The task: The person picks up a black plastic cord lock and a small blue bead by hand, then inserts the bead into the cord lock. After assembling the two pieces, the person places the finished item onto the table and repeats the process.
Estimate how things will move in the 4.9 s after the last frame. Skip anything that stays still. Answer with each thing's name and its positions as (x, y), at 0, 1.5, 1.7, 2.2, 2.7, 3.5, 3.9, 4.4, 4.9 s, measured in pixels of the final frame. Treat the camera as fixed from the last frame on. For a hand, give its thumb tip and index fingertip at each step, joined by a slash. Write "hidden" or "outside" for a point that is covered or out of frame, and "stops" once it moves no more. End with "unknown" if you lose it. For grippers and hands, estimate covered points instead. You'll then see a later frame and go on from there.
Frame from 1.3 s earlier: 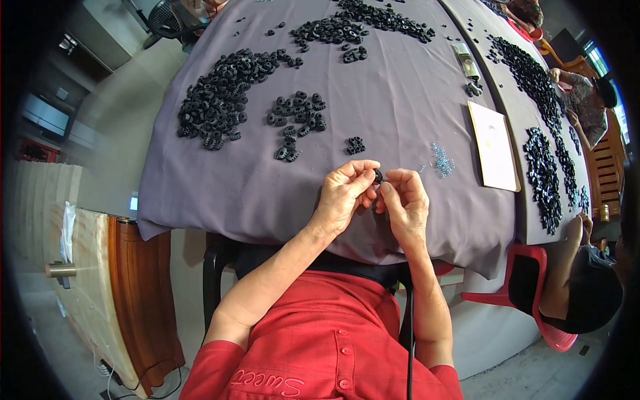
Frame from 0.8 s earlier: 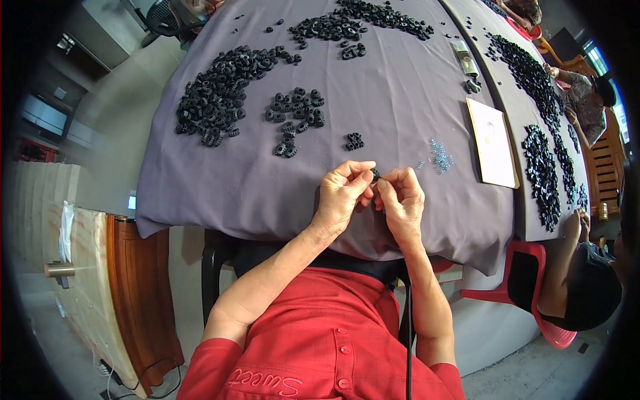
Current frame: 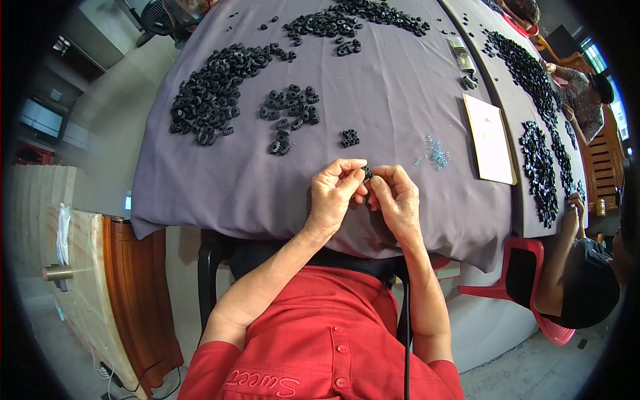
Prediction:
black plastic cord lock: (366, 173) (363, 172) (361, 170) (360, 170) (360, 171) (363, 182) (362, 185) (357, 187) (314, 181)
left hand: (361, 171)/(364, 163) (358, 170)/(362, 163) (355, 166)/(360, 159) (355, 167)/(358, 159) (356, 170)/(360, 161) (357, 170)/(355, 152) (360, 177)/(365, 163) (355, 176)/(359, 167) (309, 166)/(318, 167)
right hand: (375, 178)/(373, 176) (372, 177)/(371, 187) (370, 177)/(370, 185) (371, 176)/(370, 181) (371, 176)/(371, 183) (359, 191)/(367, 178) (354, 196)/(362, 176) (369, 190)/(379, 165) (419, 161)/(418, 154)

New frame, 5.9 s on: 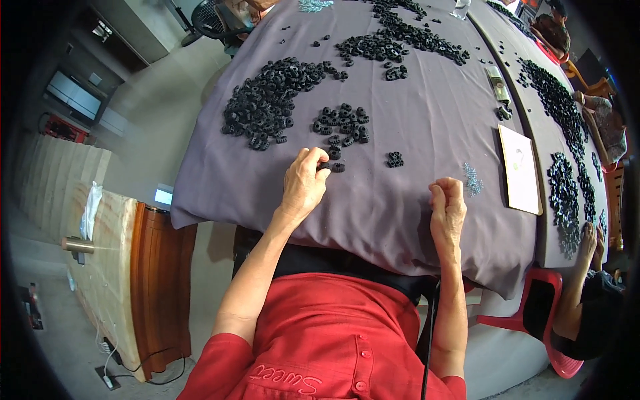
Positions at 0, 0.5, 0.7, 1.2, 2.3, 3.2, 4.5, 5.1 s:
black plastic cord lock: (324, 166) (379, 181) (397, 180) (403, 192) (389, 188) (420, 190) (412, 195) (410, 195)
small blue bead: hidden (419, 188) (408, 192) (407, 194) hidden hidden hidden hidden
left hand: (326, 170)/(325, 157) (385, 188)/(386, 177) (401, 182)/(401, 174) (401, 184)/(400, 184) (383, 179)/(386, 179) (417, 182)/(417, 183) (410, 190)/(410, 187) (408, 191)/(408, 187)
right hand: (436, 187)/(438, 184) (423, 192)/(420, 184) (414, 197)/(415, 192) (410, 200)/(414, 196) (403, 171)/(402, 166) (427, 197)/(429, 195) (419, 203)/(421, 199) (418, 202)/(423, 199)

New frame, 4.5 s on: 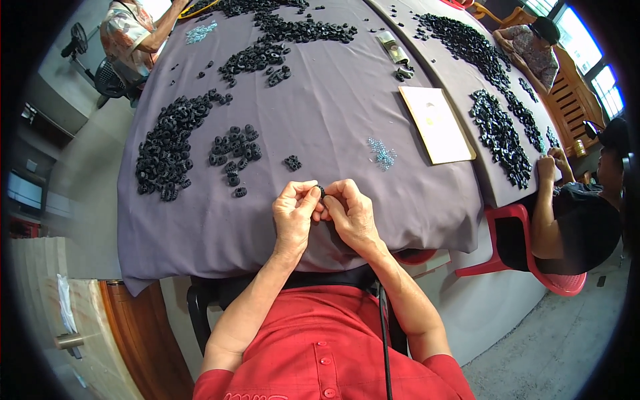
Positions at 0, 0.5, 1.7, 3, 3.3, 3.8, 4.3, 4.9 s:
black plastic cord lock: (320, 192) (318, 193) (316, 190) (314, 190) (312, 191) (313, 190) (324, 200) (332, 179)
left hand: (316, 188)/(315, 185) (314, 190)/(313, 186) (310, 187)/(310, 184) (309, 185)/(308, 184) (309, 188)/(306, 186) (305, 184)/(304, 182) (316, 190)/(317, 180) (304, 181)/(318, 182)
right hand: (329, 197)/(330, 193) (328, 197)/(332, 192) (326, 194)/(328, 198) (324, 195)/(327, 203) (320, 197)/(325, 203) (319, 199)/(324, 203) (315, 217)/(317, 191) (319, 197)/(325, 169)

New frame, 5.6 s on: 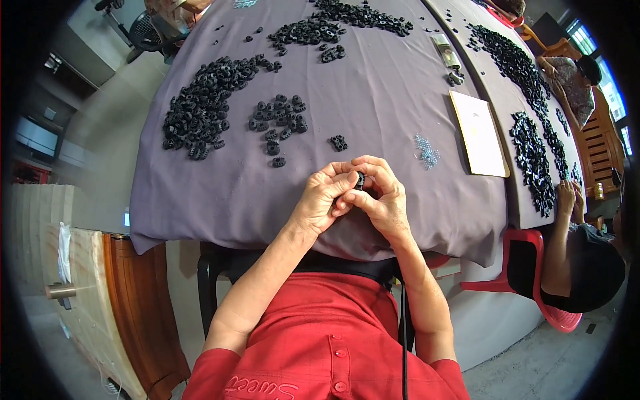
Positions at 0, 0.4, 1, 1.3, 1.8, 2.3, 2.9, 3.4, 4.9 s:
black plastic cord lock: (359, 180) (358, 182) (347, 184) (346, 186) hidden hidden hidden hidden hidden
black plastic cord lock: (278, 162) (278, 162) (278, 162) (278, 162) (282, 162) (285, 162) (343, 171) (346, 178) (337, 171)
left hand: (353, 172)/(356, 167) (352, 171)/(353, 167) (344, 169)/(353, 172) (344, 172)/(353, 174) (277, 158)/(289, 153) (287, 167)/(288, 156) (337, 169)/(341, 161) (341, 173)/(344, 169) (328, 167)/(329, 163)
right hand: (346, 193)/(354, 170) (347, 195)/(356, 172) (418, 149)/(421, 146) (406, 156)/(407, 152) (391, 170)/(388, 161) (359, 177)/(355, 170) (359, 183)/(358, 176) (355, 185)/(357, 178) (349, 162)/(348, 156)

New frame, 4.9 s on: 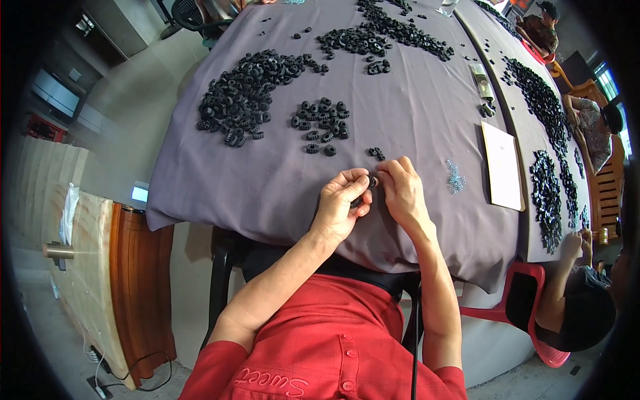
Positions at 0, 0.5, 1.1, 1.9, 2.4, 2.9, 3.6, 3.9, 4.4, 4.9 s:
black plastic cord lock: (372, 182) (375, 184) (374, 182) (377, 184) (379, 187) (376, 186) (374, 188) (371, 187) (376, 198) (372, 196)
small black cord lock plunger: hidden (393, 185) (383, 188) (379, 189) hidden hidden hidden hidden hidden hidden
left hand: (363, 177)/(364, 173) (367, 180)/(364, 175) (366, 179)/(365, 175) (369, 180)/(368, 177) (377, 187)/(376, 184) (372, 183)/(372, 178) (371, 186)/(371, 180) (366, 181)/(367, 176) (372, 189)/(372, 177) (369, 191)/(373, 179)
right hand: (383, 174)/(383, 169) (390, 184)/(394, 186) (386, 191)/(385, 182) (381, 192)/(383, 191) (384, 192)/(387, 194) (379, 194)/(380, 191) (379, 192)/(382, 193) (375, 195)/(378, 192) (366, 210)/(372, 188) (362, 205)/(369, 187)

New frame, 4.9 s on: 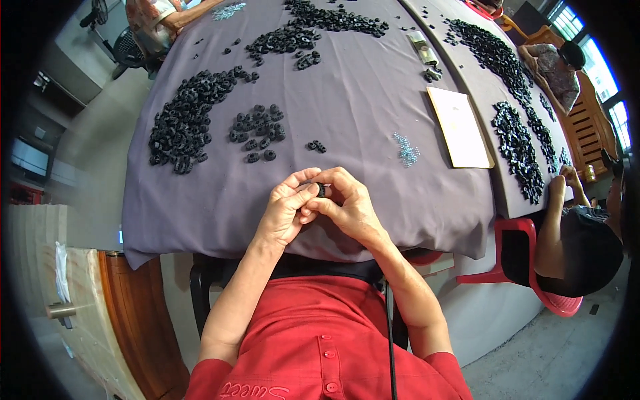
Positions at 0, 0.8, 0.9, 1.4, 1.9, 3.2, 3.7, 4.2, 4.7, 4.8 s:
black plastic cord lock: (320, 190) (304, 201) (309, 201) hidden hidden hidden hidden hidden hidden hidden
left hand: (315, 186)/(319, 173) (303, 189)/(310, 183) (309, 189)/(316, 184) (363, 170)/(364, 167) (370, 163)/(367, 165) (350, 153)/(354, 155) (172, 256)/(176, 259) (205, 255)/(207, 242) (180, 259)/(188, 256) (182, 256)/(189, 254)
right hand: (312, 201)/(315, 182) (400, 140)/(399, 138) (400, 141)/(398, 138) (390, 157)/(386, 152) (384, 169)/(384, 160) (374, 160)/(371, 157) (379, 155)/(376, 152) (371, 163)/(368, 158) stops

